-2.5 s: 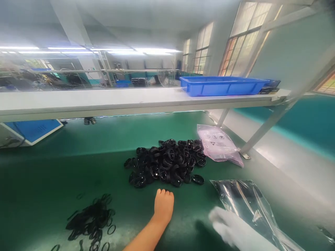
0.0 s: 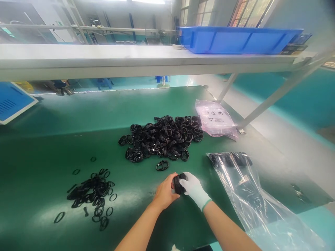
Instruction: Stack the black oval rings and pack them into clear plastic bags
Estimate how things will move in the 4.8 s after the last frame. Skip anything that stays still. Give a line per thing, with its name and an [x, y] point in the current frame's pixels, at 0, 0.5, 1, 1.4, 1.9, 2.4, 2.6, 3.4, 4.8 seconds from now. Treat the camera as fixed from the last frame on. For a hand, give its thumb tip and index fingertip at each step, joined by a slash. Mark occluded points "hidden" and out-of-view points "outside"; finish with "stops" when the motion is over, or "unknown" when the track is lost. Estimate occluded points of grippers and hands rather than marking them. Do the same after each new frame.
black oval ring: [162, 165] [162, 165] [163, 165] [167, 180] hidden hidden hidden hidden hidden
left hand: [178, 197]/[177, 175] [179, 196]/[179, 175] [164, 174]/[163, 164] [166, 189]/[165, 171] [177, 198]/[176, 177] [158, 155]/[162, 155] [160, 157]/[163, 157] [166, 175]/[166, 180] [159, 183]/[157, 166]
right hand: [183, 181]/[181, 175] [182, 182]/[182, 175] [181, 184]/[181, 176] [180, 184]/[181, 176] [181, 184]/[182, 176] [176, 186]/[182, 177] [176, 185]/[182, 176] [173, 187]/[182, 178] [173, 187]/[181, 178]

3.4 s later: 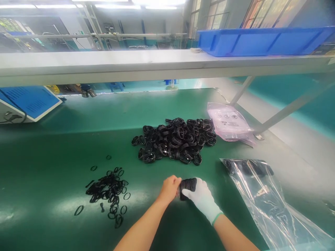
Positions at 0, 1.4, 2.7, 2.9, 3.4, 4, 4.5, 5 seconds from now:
black oval ring: hidden hidden [168, 175] [167, 175] [164, 168] hidden hidden hidden
left hand: [178, 176]/[179, 182] [171, 185]/[169, 167] [169, 183]/[169, 183] [167, 183]/[168, 183] [164, 177]/[166, 178] [183, 195]/[178, 199] [181, 207]/[178, 180] [181, 206]/[178, 181]

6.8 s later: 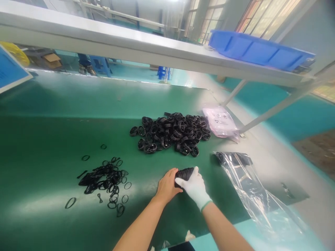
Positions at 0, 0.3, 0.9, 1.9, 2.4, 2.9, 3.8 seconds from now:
stack of black oval rings: [184, 176] [184, 176] [192, 176] [259, 194] [249, 174] [241, 159] [236, 159]
clear plastic bag: [250, 192] [250, 192] [250, 192] [263, 179] [261, 179] [259, 179] [247, 185]
left hand: [180, 191]/[179, 170] [179, 188]/[179, 170] [187, 186]/[188, 168] [293, 211]/[291, 209] unknown

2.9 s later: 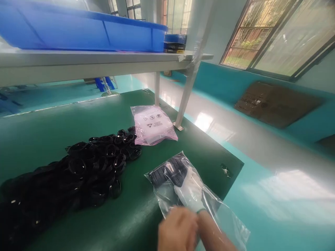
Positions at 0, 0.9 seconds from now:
left hand: [182, 208]/[190, 199] [165, 196]/[164, 208]
right hand: [181, 183]/[185, 175] [168, 204]/[165, 191]

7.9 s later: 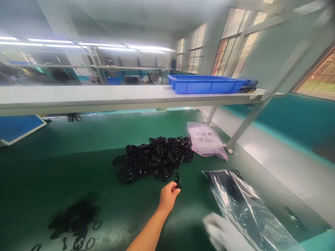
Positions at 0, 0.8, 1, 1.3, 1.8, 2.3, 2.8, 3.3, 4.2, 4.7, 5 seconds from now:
stack of black oval rings: [178, 181] [170, 201] [170, 200] [166, 205] [173, 197] [171, 204] [169, 204] [169, 205] [166, 205] stops
black oval ring: hidden hidden hidden hidden [155, 179] [157, 205] hidden hidden hidden hidden hidden
left hand: [179, 191]/[179, 191] [164, 195]/[169, 190] [160, 190]/[163, 185] [161, 196]/[166, 194] [152, 185]/[154, 184] [157, 215]/[157, 216] [166, 215]/[167, 219] [158, 175]/[157, 174] [165, 203]/[162, 207] stops

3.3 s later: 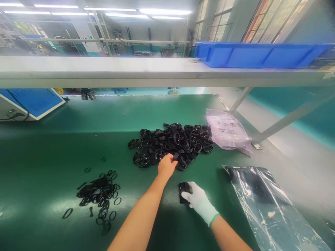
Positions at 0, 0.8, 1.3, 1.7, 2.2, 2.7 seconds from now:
left hand: [175, 163]/[173, 161] [182, 192]/[179, 195] [182, 192]/[178, 196] [182, 190]/[179, 194] [185, 206]/[184, 182] [186, 209]/[184, 183]

